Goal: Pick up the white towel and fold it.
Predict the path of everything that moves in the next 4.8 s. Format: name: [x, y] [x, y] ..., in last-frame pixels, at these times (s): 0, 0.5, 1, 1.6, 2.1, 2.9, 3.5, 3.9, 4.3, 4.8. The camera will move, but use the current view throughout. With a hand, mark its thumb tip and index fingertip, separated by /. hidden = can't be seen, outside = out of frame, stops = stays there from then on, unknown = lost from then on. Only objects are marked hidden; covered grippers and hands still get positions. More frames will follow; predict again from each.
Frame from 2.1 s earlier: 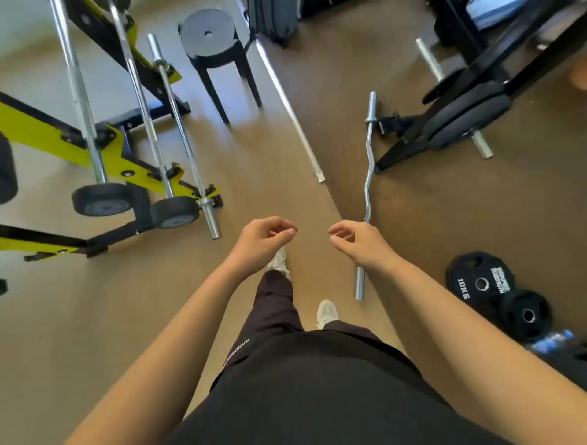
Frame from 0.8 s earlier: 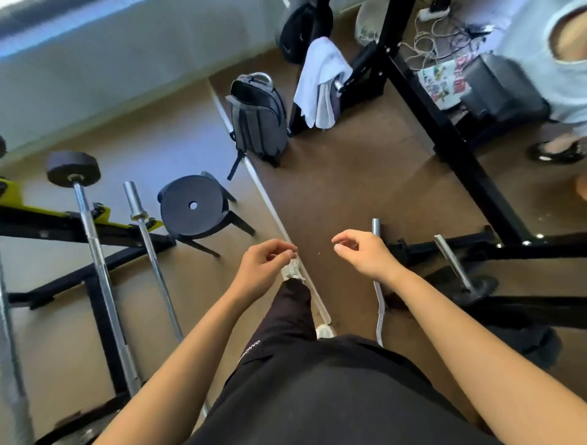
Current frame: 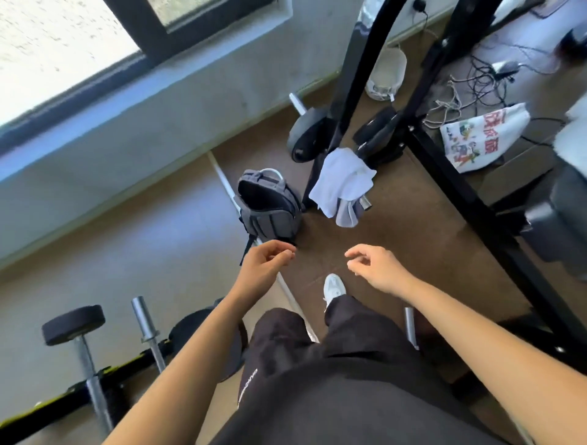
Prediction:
white towel: [341, 179] [341, 179] [341, 179] [340, 168] [309, 140] [222, 162] [205, 211] [236, 224] [239, 221] [236, 218]
left hand: [288, 252]/[296, 253] [297, 184]/[300, 186] [309, 188]/[312, 193] [331, 145]/[332, 151] [309, 102]/[309, 109] [206, 160]/[186, 158] [189, 191]/[183, 187] [206, 209]/[199, 209] [190, 201]/[185, 202] [168, 185]/[163, 191]
right hand: [350, 264]/[346, 258] [340, 194]/[337, 199] [362, 188]/[362, 191] [353, 195]/[357, 178] [341, 173]/[355, 165] [215, 124]/[225, 129] [215, 195]/[216, 206] [250, 216]/[250, 222] [285, 243]/[280, 242] [295, 236]/[291, 242]

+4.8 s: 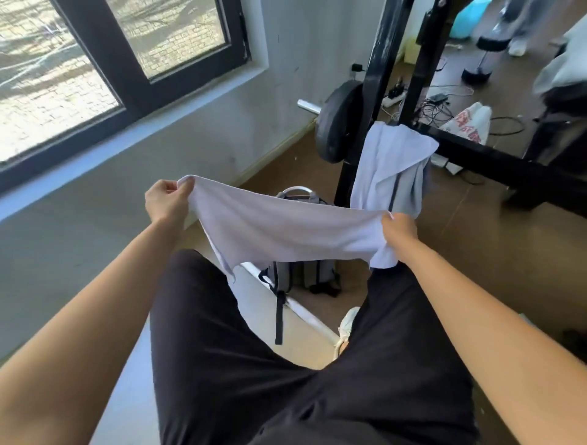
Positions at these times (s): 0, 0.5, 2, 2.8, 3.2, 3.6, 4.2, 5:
white towel: [286, 229] [295, 260] [293, 283] [308, 290] [313, 272] [322, 267] [291, 258] [290, 257]
left hand: [192, 179]/[184, 190] [265, 209]/[263, 221] [292, 252]/[297, 255] [298, 280]/[295, 275] [299, 280]/[309, 273] [302, 288]/[286, 298] [252, 249]/[243, 258] [245, 254]/[231, 263]
right hand: [387, 213]/[380, 227] [321, 225]/[306, 213] [299, 253]/[300, 254] [307, 252]/[307, 253] [318, 241]/[317, 241] [343, 219]/[342, 222] [336, 236]/[332, 236] [351, 240]/[345, 237]

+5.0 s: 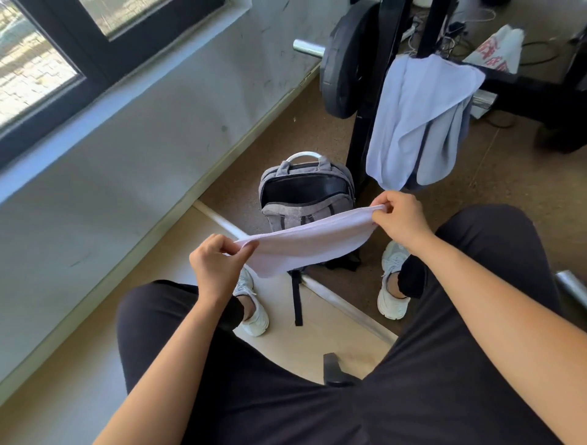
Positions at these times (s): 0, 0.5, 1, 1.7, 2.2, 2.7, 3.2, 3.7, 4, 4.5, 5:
white towel: [307, 242] [283, 262] [291, 267] [324, 245] [312, 239] [310, 286] [328, 246] [346, 239] [350, 240] [334, 230] [327, 245]
left hand: [252, 244]/[236, 258] [230, 232]/[231, 239] [251, 231]/[248, 233] [324, 248]/[329, 247] [318, 247]/[315, 244] [317, 252]/[308, 248] [296, 263]/[306, 261] [317, 274]/[320, 263] [324, 274]/[321, 258] [276, 252]/[280, 245] [259, 250]/[262, 247]
right hand: [379, 213]/[372, 210] [341, 266]/[325, 256] [336, 289]/[313, 240] [327, 255]/[317, 244] [325, 243]/[325, 215] [325, 257]/[315, 256] [348, 219]/[344, 221] [371, 205]/[360, 206] [381, 207]/[369, 207] [386, 196]/[384, 189] [379, 209]/[388, 214]

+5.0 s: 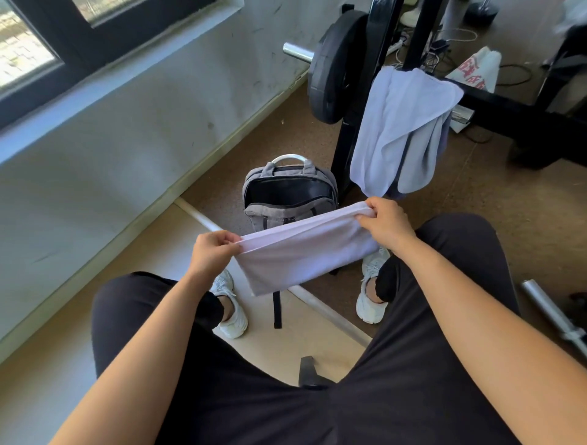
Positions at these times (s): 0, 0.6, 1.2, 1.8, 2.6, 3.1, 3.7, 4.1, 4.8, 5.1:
white towel: [307, 248] [317, 246] [335, 259] [323, 245] [307, 255] [306, 250] [304, 233] [308, 241] [325, 225] [314, 235]
left hand: [239, 251]/[242, 247] [270, 242]/[276, 253] [294, 262]/[291, 228] [278, 269]/[274, 261] [293, 238]/[284, 245] [287, 231]/[310, 238] [298, 246]/[291, 235] [292, 250]/[282, 232] [317, 273]/[324, 236] [316, 255]/[295, 221]
right hand: [360, 215]/[368, 220] [362, 195]/[362, 201] [322, 226]/[316, 232] [371, 192]/[371, 202] [317, 222]/[319, 221] [305, 254]/[304, 229] [316, 237]/[309, 223] [308, 239]/[309, 240] [317, 223]/[308, 226] [315, 233]/[306, 227]

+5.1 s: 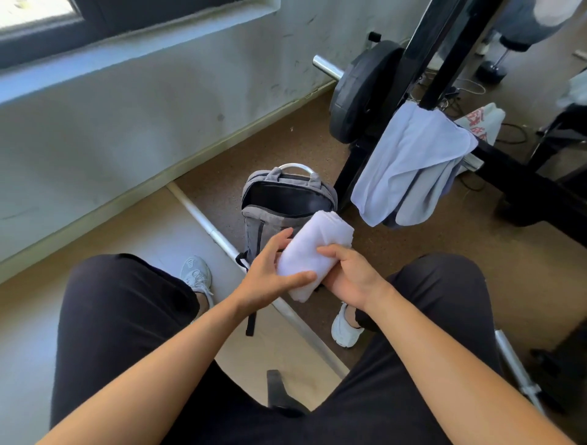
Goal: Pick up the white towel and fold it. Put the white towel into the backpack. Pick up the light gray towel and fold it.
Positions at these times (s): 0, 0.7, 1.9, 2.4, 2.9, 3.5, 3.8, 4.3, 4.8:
white towel: [315, 252] [291, 253] [290, 238] [281, 253] [284, 238] hidden hidden hidden hidden
white towel: [406, 154] [406, 154] [406, 154] [406, 154] [406, 154] [406, 154] [409, 153] [406, 154] [378, 135]
left hand: [314, 273]/[297, 234] [275, 267]/[283, 241] [273, 240]/[268, 195] [270, 250]/[273, 197] [278, 235]/[277, 193] [321, 206]/[326, 203] [396, 168]/[398, 164] [419, 129]/[415, 133] [431, 88]/[405, 87]
right hand: [316, 251]/[307, 242] [299, 266]/[285, 233] [310, 241]/[307, 235] [298, 257]/[292, 243] [292, 229]/[289, 226] [411, 175]/[414, 170] [441, 160]/[435, 168] [446, 137]/[445, 137] [426, 157]/[441, 134]

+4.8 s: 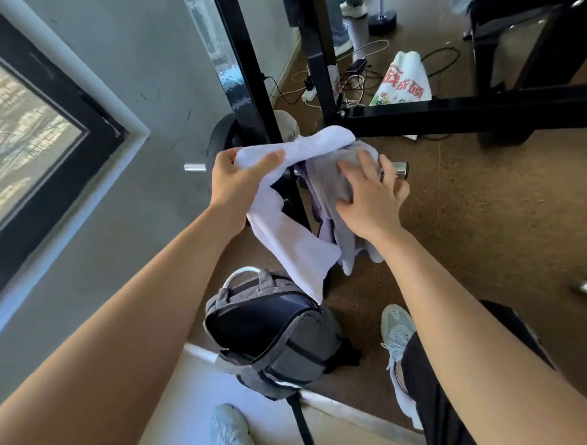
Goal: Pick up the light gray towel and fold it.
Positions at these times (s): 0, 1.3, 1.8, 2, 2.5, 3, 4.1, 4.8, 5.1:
white towel: [284, 202] [250, 401] outside outside outside outside [286, 395] outside outside
left hand: [278, 150]/[258, 161] [222, 400]/[237, 365] outside outside outside outside outside outside outside
right hand: [342, 199]/[339, 166] [224, 390]/[217, 354] [274, 427]/[261, 439] outside outside [247, 436]/[241, 430] [358, 313]/[354, 334] outside outside

